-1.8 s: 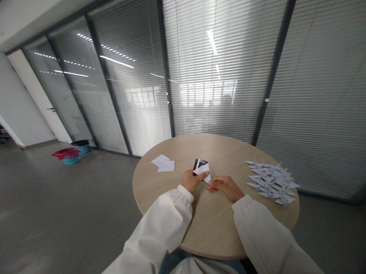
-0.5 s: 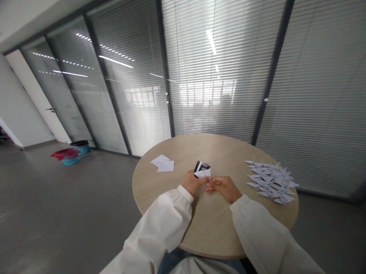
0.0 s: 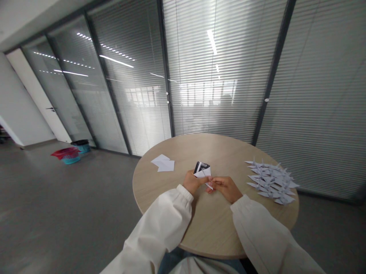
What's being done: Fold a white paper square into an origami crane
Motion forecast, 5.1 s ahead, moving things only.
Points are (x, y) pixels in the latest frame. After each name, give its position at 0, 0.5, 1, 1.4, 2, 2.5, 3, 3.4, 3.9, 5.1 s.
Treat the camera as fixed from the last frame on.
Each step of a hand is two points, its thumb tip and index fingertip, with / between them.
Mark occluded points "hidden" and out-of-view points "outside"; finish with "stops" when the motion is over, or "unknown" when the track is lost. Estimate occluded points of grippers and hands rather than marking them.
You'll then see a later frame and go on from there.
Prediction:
folded white paper with black print: (203, 172) (201, 169) (200, 169) (206, 175) (207, 176) (208, 176) (208, 176) (207, 173) (207, 173) (213, 168)
left hand: (212, 179)/(206, 179) (212, 178)/(208, 174) (210, 175)/(206, 176) (213, 183)/(209, 175) (214, 185)/(211, 175) (214, 186)/(211, 177) (214, 187)/(210, 180) (213, 182)/(209, 177) (213, 181)/(208, 174) (211, 178)/(205, 171)
right hand: (209, 184)/(208, 188) (208, 184)/(206, 185) (209, 180)/(207, 183) (211, 179)/(212, 181) (213, 177)/(213, 180) (215, 175)/(215, 178) (216, 174)/(216, 176) (216, 174)/(215, 175) (214, 175)/(214, 179) (221, 170)/(219, 172)

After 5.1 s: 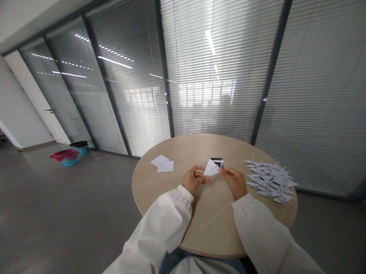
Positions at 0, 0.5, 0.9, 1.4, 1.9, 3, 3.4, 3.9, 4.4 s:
folded white paper with black print: (213, 167) (215, 165) (211, 168) (212, 167) (211, 168) (210, 171) (215, 184) (216, 185) (215, 181)
left hand: (211, 178)/(205, 171) (208, 174)/(204, 171) (211, 176)/(206, 169) (207, 172)/(207, 168) (203, 167)/(205, 170) (202, 167)/(204, 172) (209, 175)/(209, 181) (210, 176)/(209, 181) (213, 181)/(209, 180)
right hand: (221, 169)/(220, 172) (223, 168)/(221, 170) (218, 171)/(217, 175) (218, 172)/(218, 176) (217, 173)/(217, 176) (216, 172)/(217, 166) (216, 173)/(215, 170) (215, 176)/(214, 177) (219, 171)/(217, 172)

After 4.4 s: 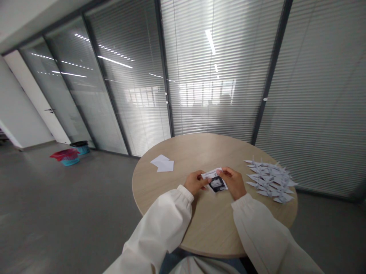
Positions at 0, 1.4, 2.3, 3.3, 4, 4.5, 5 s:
folded white paper with black print: (215, 180) (212, 188) (209, 179) (204, 180) (204, 179) (204, 181) (207, 181)
left hand: (213, 181)/(209, 179) (211, 178)/(211, 179) (206, 172)/(206, 172) (201, 167)/(201, 171) (199, 165)/(202, 169) (203, 170)/(201, 173) (209, 172)/(206, 174)
right hand: (218, 171)/(217, 172) (213, 178)/(212, 174) (218, 172)/(215, 169) (214, 179)/(207, 177) (213, 180)/(206, 179) (212, 181)/(205, 180) (211, 176)/(210, 176)

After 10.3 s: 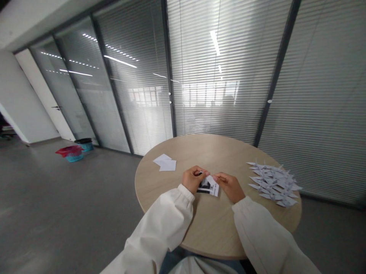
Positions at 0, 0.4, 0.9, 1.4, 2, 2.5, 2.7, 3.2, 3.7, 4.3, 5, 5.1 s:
folded white paper with black print: (209, 185) (211, 189) (210, 187) (207, 183) (215, 185) (215, 187) (215, 188) (206, 175) (206, 174) (211, 177) stops
left hand: (210, 173)/(206, 174) (213, 175)/(209, 176) (209, 171)/(208, 177) (203, 166)/(206, 173) (214, 179)/(213, 180) (213, 179)/(212, 182) (215, 180)/(214, 184) (204, 169)/(202, 176) (204, 169)/(203, 175) (212, 177)/(210, 177) (214, 179)/(215, 177) (214, 179)/(216, 178)
right hand: (214, 178)/(212, 180) (214, 180)/(213, 183) (214, 178)/(212, 181) (214, 178)/(212, 180) (219, 173)/(217, 175) (219, 173)/(217, 175) (218, 175)/(216, 176) (216, 179)/(209, 175) (211, 184)/(208, 182) (215, 178)/(215, 179) stops

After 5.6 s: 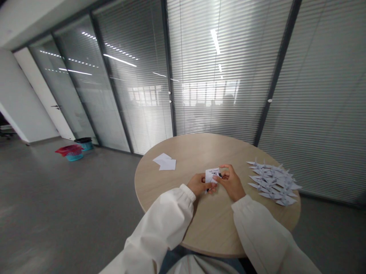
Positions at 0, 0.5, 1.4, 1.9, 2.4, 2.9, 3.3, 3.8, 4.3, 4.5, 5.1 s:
left hand: (218, 186)/(217, 183) (217, 186)/(217, 186) (212, 175)/(209, 172) (208, 170)/(207, 170) (207, 170)/(207, 170) (205, 167)/(205, 170) (206, 169)/(207, 170) (208, 170)/(208, 173) (211, 174)/(208, 176) stops
right hand: (215, 177)/(220, 168) (212, 180)/(214, 170) (216, 176)/(215, 173) (216, 176)/(216, 174) (216, 176)/(216, 174) (216, 176)/(216, 173) (216, 176)/(215, 173) (214, 177)/(214, 175) stops

